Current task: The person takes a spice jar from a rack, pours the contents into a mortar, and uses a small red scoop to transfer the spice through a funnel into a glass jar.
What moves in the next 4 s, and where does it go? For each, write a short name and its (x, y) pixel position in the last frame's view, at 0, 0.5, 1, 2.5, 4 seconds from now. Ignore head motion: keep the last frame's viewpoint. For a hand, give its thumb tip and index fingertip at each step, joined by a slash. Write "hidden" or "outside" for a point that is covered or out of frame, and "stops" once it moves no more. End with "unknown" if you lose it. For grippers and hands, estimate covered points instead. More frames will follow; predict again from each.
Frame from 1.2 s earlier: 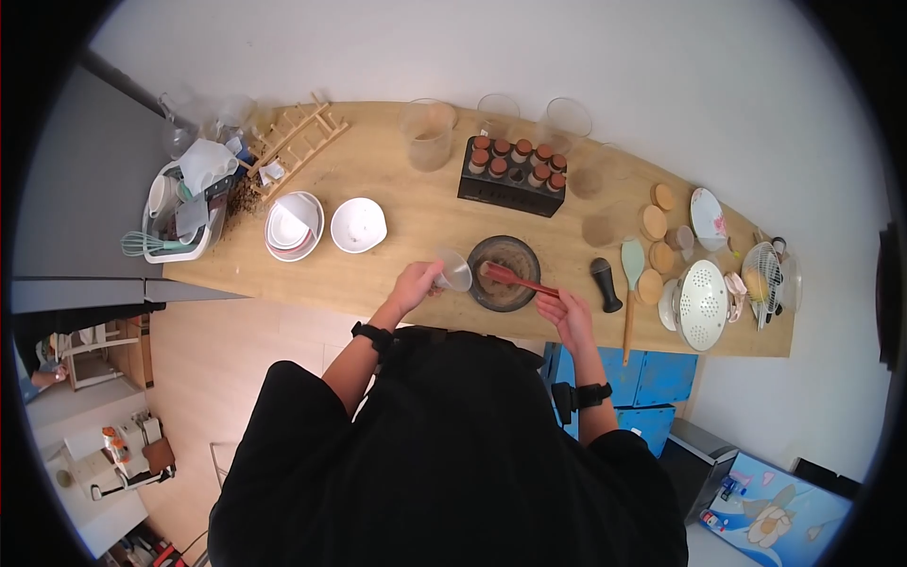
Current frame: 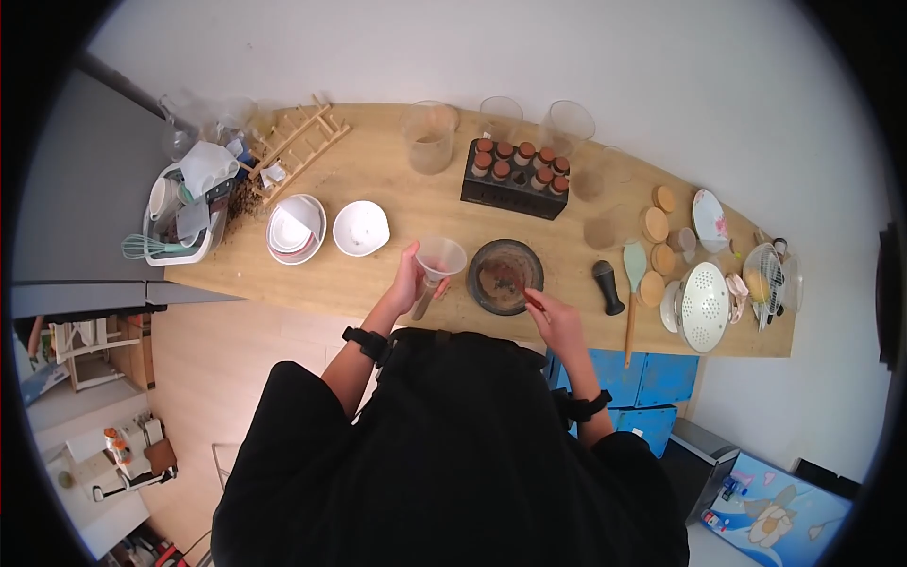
small red scoop: (523, 292) (521, 286) (525, 287) (515, 287) (555, 262)
clear plastic funnel: (439, 261) (443, 271) (448, 276) (447, 279) (428, 265)
left hand: (413, 238)/(448, 270) (416, 249)/(444, 282) (424, 255)/(448, 287) (429, 263)/(440, 289) (403, 255)/(432, 273)
right hand: (531, 304)/(533, 290) (535, 302)/(537, 289) (539, 281)/(544, 284) (557, 292)/(545, 294) (584, 284)/(578, 282)

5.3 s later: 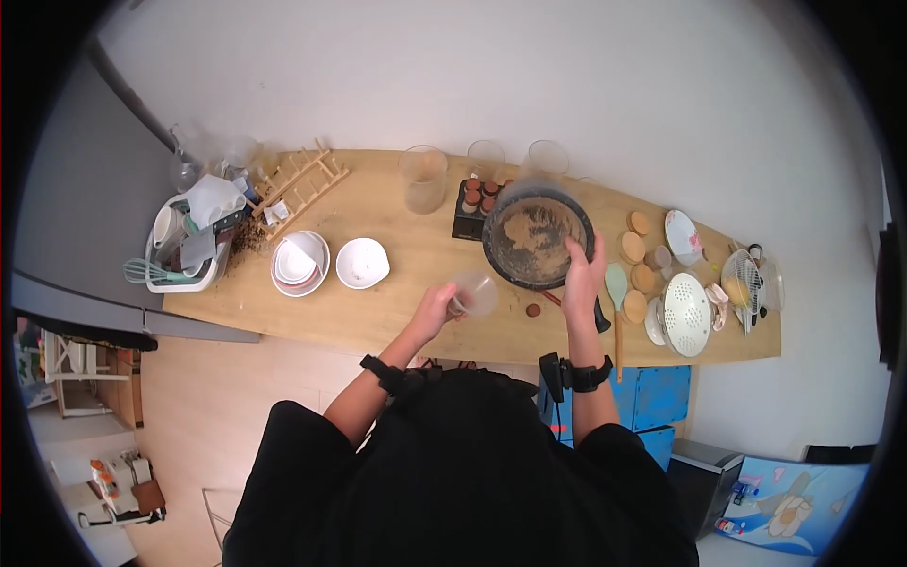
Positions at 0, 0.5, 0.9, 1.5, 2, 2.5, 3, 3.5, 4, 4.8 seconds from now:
clear plastic funnel: (473, 295) (507, 263) (526, 256) (542, 251) (466, 265) (467, 254) (475, 267) (492, 268) (541, 263) hidden
small glass spice jar: (456, 306) (492, 281) (510, 277) (522, 266) (494, 279) (466, 291) (459, 287) (473, 280) (471, 274) (510, 264)
dark stone mortar: (539, 235) (545, 201) (553, 198) (569, 201) (564, 259) (497, 306) (497, 295) stops
round red-brown jar lid: (533, 309) (533, 309) (533, 309) (533, 309) (533, 309) (533, 309) (533, 309) (533, 309) (533, 309) (527, 264)
left hand: (451, 282)/(467, 304) (478, 247)/(503, 270) (495, 238)/(524, 263) (512, 234)/(537, 255) (442, 268)/(468, 267) (428, 236)/(479, 258) (452, 252)/(479, 270) (474, 251)/(487, 277) (490, 268)/(489, 265) (517, 275)/(518, 252)
right hand: (571, 240)/(581, 226) (581, 221)/(608, 195) (589, 235)/(624, 197) (608, 241)/(648, 208) (585, 274)/(592, 263) (516, 309)/(520, 305) (519, 284)/(534, 270) (521, 284)/(530, 251) (533, 268)/(546, 250) (531, 271)/(528, 250)

